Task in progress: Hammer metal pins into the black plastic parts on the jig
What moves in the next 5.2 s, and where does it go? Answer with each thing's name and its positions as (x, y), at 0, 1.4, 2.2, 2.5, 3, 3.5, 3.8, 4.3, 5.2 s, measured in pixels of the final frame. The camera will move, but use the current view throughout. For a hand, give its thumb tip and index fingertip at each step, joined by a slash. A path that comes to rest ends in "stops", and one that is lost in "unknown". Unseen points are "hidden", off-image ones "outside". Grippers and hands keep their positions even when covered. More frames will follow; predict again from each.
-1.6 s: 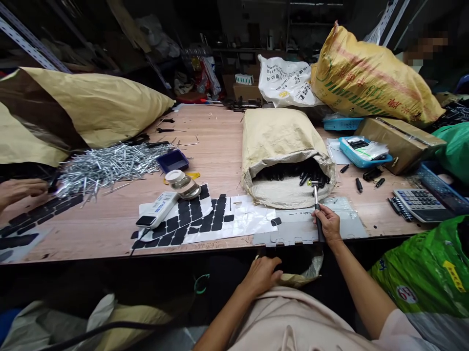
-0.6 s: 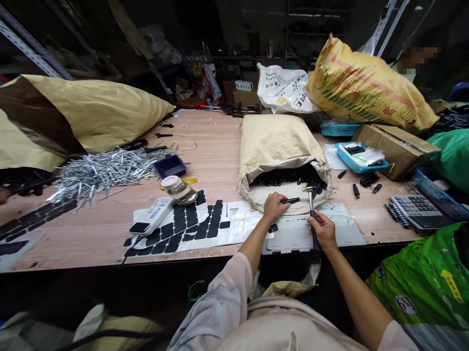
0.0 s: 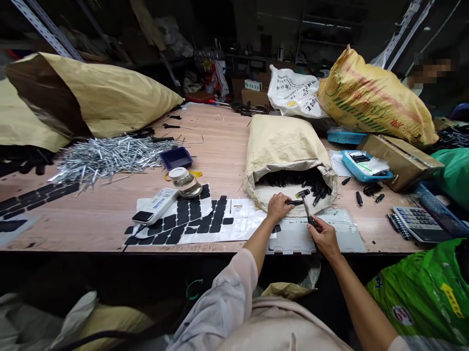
small hammer with black grip: (309, 214) (322, 217) (319, 218) (312, 220) (311, 220) (314, 218) (318, 218) (323, 218) (318, 218)
black plastic part: hidden hidden (295, 204) (295, 203) (293, 202) (294, 201) (295, 244) (296, 265) hidden
left hand: (293, 206)/(292, 202) (305, 201)/(305, 201) (292, 207)/(292, 203) (293, 206)/(293, 202) (293, 206)/(293, 202) (294, 204)/(292, 202) (291, 250)/(290, 244) (300, 266)/(302, 263) (292, 207)/(292, 203)
right hand: (308, 224)/(307, 215) (321, 218)/(320, 214) (317, 218)/(316, 214) (310, 223)/(310, 215) (309, 225)/(309, 216) (313, 222)/(312, 215) (317, 220)/(315, 215) (322, 220)/(321, 215) (316, 219)/(316, 212)

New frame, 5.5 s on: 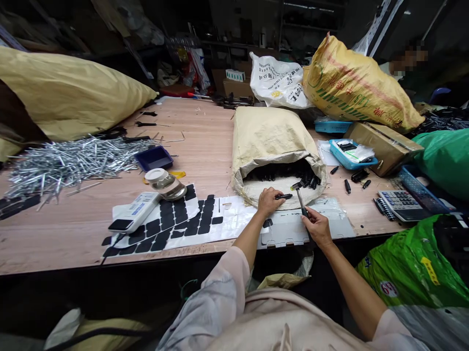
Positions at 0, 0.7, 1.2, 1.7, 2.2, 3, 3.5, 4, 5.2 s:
left hand: (284, 199)/(284, 195) (284, 199)/(283, 196) (280, 202)/(280, 208) (281, 254)/(282, 247) (260, 174)/(258, 176) (258, 177)/(258, 176) (256, 171)/(249, 175) unknown

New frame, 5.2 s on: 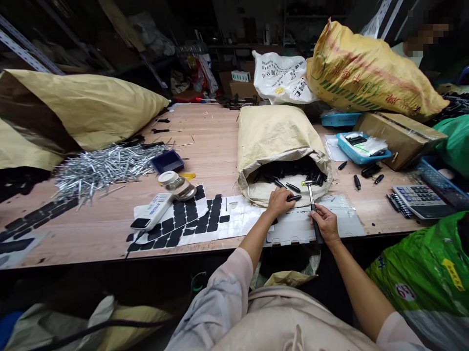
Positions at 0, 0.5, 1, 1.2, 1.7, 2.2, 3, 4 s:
black plastic part: (293, 198) (293, 196) (292, 195) (292, 195) (293, 241) hidden hidden hidden
black plastic part: (293, 187) (293, 187) (293, 187) (293, 187) (293, 187) (293, 187) (286, 198) (287, 195)
left hand: (293, 201)/(293, 198) (294, 200)/(293, 196) (295, 199)/(294, 196) (294, 199)/(293, 197) (294, 242)/(295, 236) (293, 222)/(294, 216) (289, 200)/(290, 195) (289, 198)/(288, 188)
right hand: (311, 211)/(310, 204) (313, 217)/(313, 207) (309, 219)/(308, 209) (311, 210)/(311, 201) (315, 204)/(314, 199) (314, 205)/(314, 199) (316, 203)/(315, 198) (303, 217)/(303, 207)

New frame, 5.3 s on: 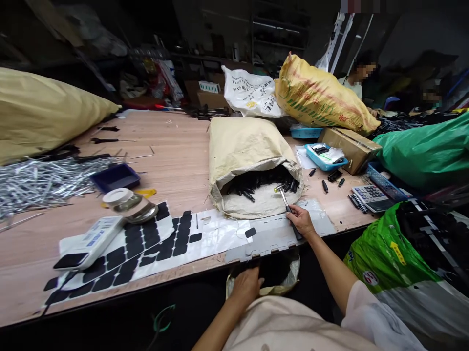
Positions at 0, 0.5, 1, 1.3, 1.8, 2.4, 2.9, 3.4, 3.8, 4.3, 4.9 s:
black plastic part: (248, 196) (248, 196) (248, 196) (247, 193) (269, 204) (266, 203) (266, 203) (266, 202) (271, 277) hidden hidden

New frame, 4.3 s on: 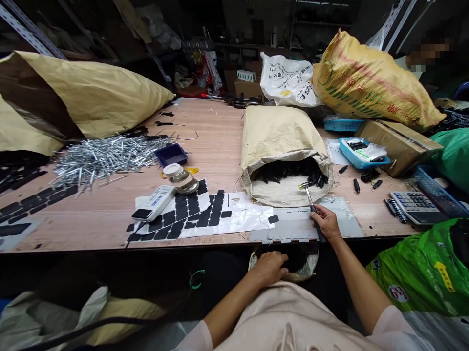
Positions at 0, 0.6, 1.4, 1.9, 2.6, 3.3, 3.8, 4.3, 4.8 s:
black plastic part: hidden hidden hidden hidden hidden hidden hidden (270, 186) (292, 190)
left hand: (286, 269)/(289, 263) (271, 179)/(275, 178) (291, 198)/(290, 194) (293, 197)/(291, 194) (292, 198)/(290, 192) (286, 259)/(283, 256) (277, 184)/(274, 187) (272, 189)/(269, 190) (290, 194)/(290, 195)

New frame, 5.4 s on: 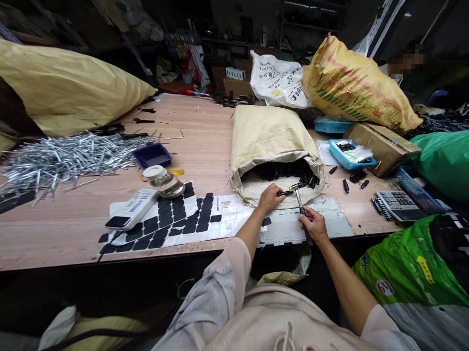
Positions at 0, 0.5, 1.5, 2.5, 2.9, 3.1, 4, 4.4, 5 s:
small hammer with black grip: (301, 210) (300, 209) (307, 208) (307, 209) (306, 207) (307, 208) (303, 205) (301, 206) (309, 199)
black plastic part: hidden hidden hidden hidden hidden (279, 186) (286, 193) (285, 192) (282, 190)
left hand: (283, 196)/(283, 194) (282, 196)/(283, 195) (284, 198)/(282, 198) (259, 181)/(260, 177) (253, 185)/(256, 177) (275, 190)/(279, 177) (286, 196)/(284, 194) (286, 196)/(284, 193) (283, 191)/(279, 194)
right hand: (300, 215)/(300, 208) (299, 215)/(299, 207) (306, 209)/(305, 205) (306, 210)/(305, 206) (306, 210)/(305, 205) (306, 210)/(305, 205) (302, 212)/(302, 202) (301, 214)/(299, 203) (307, 200)/(303, 198)

